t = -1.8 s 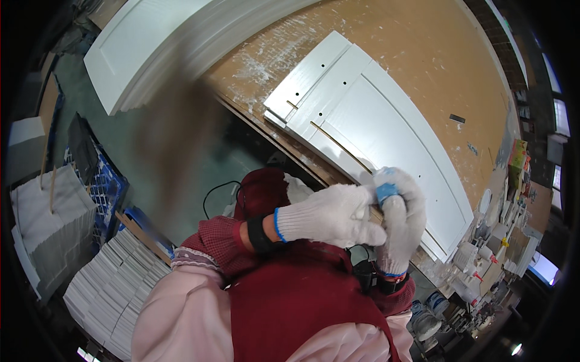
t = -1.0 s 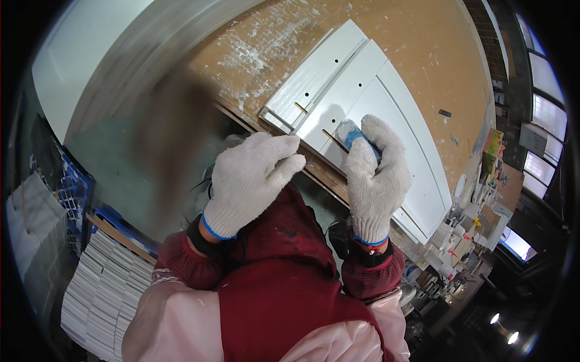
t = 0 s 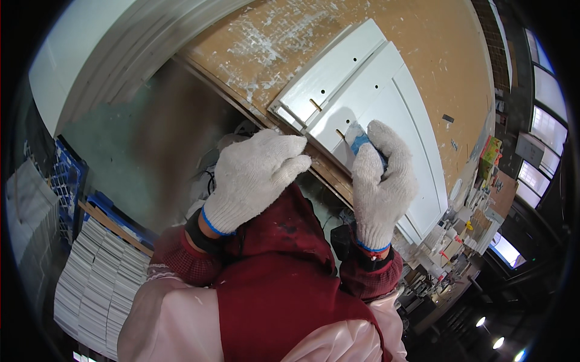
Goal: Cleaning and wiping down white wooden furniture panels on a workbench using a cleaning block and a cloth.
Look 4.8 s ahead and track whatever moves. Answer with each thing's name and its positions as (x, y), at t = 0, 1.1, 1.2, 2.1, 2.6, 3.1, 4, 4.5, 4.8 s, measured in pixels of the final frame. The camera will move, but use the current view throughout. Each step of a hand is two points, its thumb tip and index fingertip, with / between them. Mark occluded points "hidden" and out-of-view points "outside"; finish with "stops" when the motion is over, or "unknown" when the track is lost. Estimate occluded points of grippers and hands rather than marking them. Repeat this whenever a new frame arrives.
blue cleaning block: (362, 143) (340, 162) (333, 175) (390, 121) (397, 90) (419, 76) (406, 71) (277, 132) (285, 132)
white wiping cloth: hidden hidden hidden hidden hidden hidden hidden (288, 207) (307, 194)
left hand: (298, 159)/(284, 160) (289, 160)/(281, 152) (285, 159)/(278, 152) (318, 203)/(320, 167) (289, 171)/(281, 157) (314, 181)/(310, 151) (280, 145)/(282, 115) (305, 152)/(313, 136) (292, 150)/(293, 115)
right hand: (368, 147)/(377, 130) (348, 169)/(352, 147) (346, 178)/(347, 154) (401, 134)/(406, 113) (403, 99)/(407, 86) (423, 78)/(427, 71) (418, 74)/(421, 67) (296, 174)/(309, 106) (295, 189)/(336, 123)

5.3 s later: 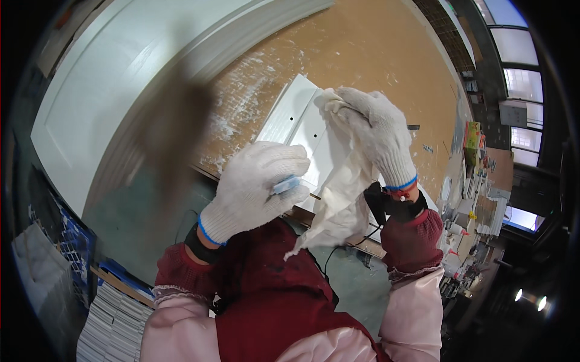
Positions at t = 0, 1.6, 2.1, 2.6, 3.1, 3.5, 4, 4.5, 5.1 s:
blue cleaning block: (286, 186) (261, 121) (313, 123) (306, 126) (303, 125) (302, 126) (299, 126) (286, 124) (277, 127)
white wiping cloth: (343, 186) (320, 215) (304, 225) (295, 224) (320, 224) (322, 227) (325, 228) (335, 222) (321, 253)
left hand: (300, 189)/(300, 165) (280, 129)/(285, 127) (319, 144)/(303, 131) (313, 147)/(291, 140) (314, 146)/(291, 142) (314, 144)/(289, 142) (317, 148)/(299, 141) (298, 149)/(279, 141) (299, 143)/(292, 136)
right hand: (346, 113)/(342, 95) (308, 183)/(312, 168) (303, 216)/(307, 207) (304, 239)/(293, 219) (316, 189)/(316, 176) (318, 180)/(322, 173) (317, 184)/(319, 171) (325, 165)/(326, 155) (305, 229)/(302, 207)

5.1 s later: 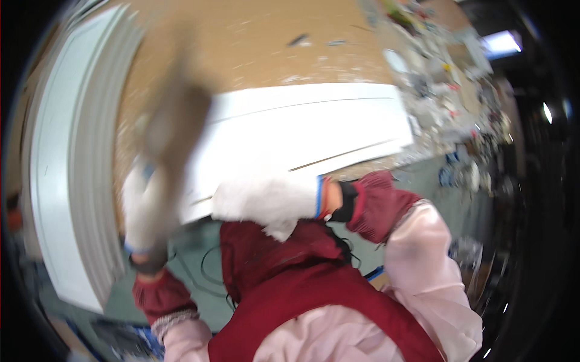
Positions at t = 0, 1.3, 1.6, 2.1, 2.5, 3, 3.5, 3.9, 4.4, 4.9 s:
blue cleaning block: (148, 170) (362, 171) (365, 172) (365, 171) (365, 172) (366, 172) (365, 171) (364, 172) (366, 172) (373, 172)
white wiping cloth: (276, 225) (408, 157) (409, 158) (407, 157) (417, 157) (410, 158) (404, 141) (401, 159) (415, 153) (408, 143)
left hand: (168, 165)/(170, 161) (363, 174)/(367, 161) (368, 174)/(367, 161) (369, 173)/(367, 161) (367, 174)/(368, 162) (367, 174)/(369, 160) (367, 173)/(370, 159) (365, 173)/(368, 161) (366, 173)/(367, 161) (371, 173)/(372, 162)
right hand: (247, 215)/(220, 204) (408, 163)/(406, 139) (411, 162)/(406, 142) (407, 164)/(402, 142) (413, 163)/(413, 145) (410, 157)/(408, 141) (403, 156)/(400, 147) (404, 163)/(400, 151) (415, 139)/(412, 129) (391, 110)/(385, 106)

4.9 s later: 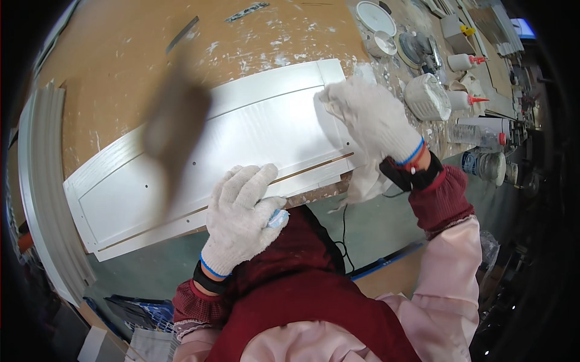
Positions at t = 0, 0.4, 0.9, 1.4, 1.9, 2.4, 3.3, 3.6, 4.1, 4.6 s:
blue cleaning block: (277, 218) (278, 219) (277, 218) (274, 219) (271, 214) (279, 211) (121, 268) (80, 271) (81, 266) (82, 260)
white wiping cloth: (364, 163) (361, 163) (366, 162) (363, 152) (352, 164) (363, 158) (389, 166) (365, 176) (354, 180) (358, 177)
white grooved wooden panel: (222, 152) (222, 152) (222, 152) (222, 152) (222, 152) (222, 152) (222, 152) (183, 153) (177, 153) (175, 152)
left hand: (277, 217)/(275, 205) (276, 217)/(275, 205) (277, 216)/(276, 205) (276, 217)/(275, 204) (275, 214)/(273, 201) (278, 211)/(276, 199) (142, 254)/(134, 235) (87, 259)/(82, 251) (87, 248)/(86, 232) (85, 252)/(90, 259)
right hand: (334, 106)/(328, 98) (335, 115)/(333, 111) (340, 111)/(333, 111) (329, 92)/(327, 85) (296, 68)/(294, 58) (302, 62)/(298, 57) (401, 160)/(404, 172) (366, 163)/(376, 130) (360, 159)/(355, 125) (352, 148)/(350, 118)

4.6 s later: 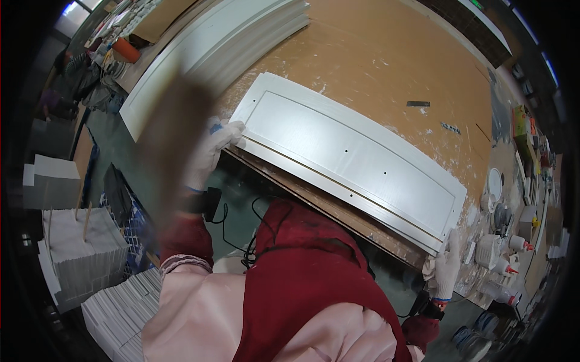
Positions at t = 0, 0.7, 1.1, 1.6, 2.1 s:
blue cleaning block: (216, 128) (211, 135) (218, 151) (230, 156) (223, 153)
white wiping cloth: (430, 267) (476, 235) (273, 81) (283, 94) (306, 75)
white grooved wooden panel: (360, 160) (347, 151) (324, 127) (313, 130) (296, 134)
left hand: (228, 128)/(224, 137) (223, 133)/(226, 126) (230, 147)/(233, 144) (240, 150)/(239, 144) (236, 149)/(234, 142)
right hand: (441, 247)/(451, 231) (499, 225)/(512, 201) (237, 116)/(239, 114) (254, 131)/(240, 123) (277, 84)/(280, 82)

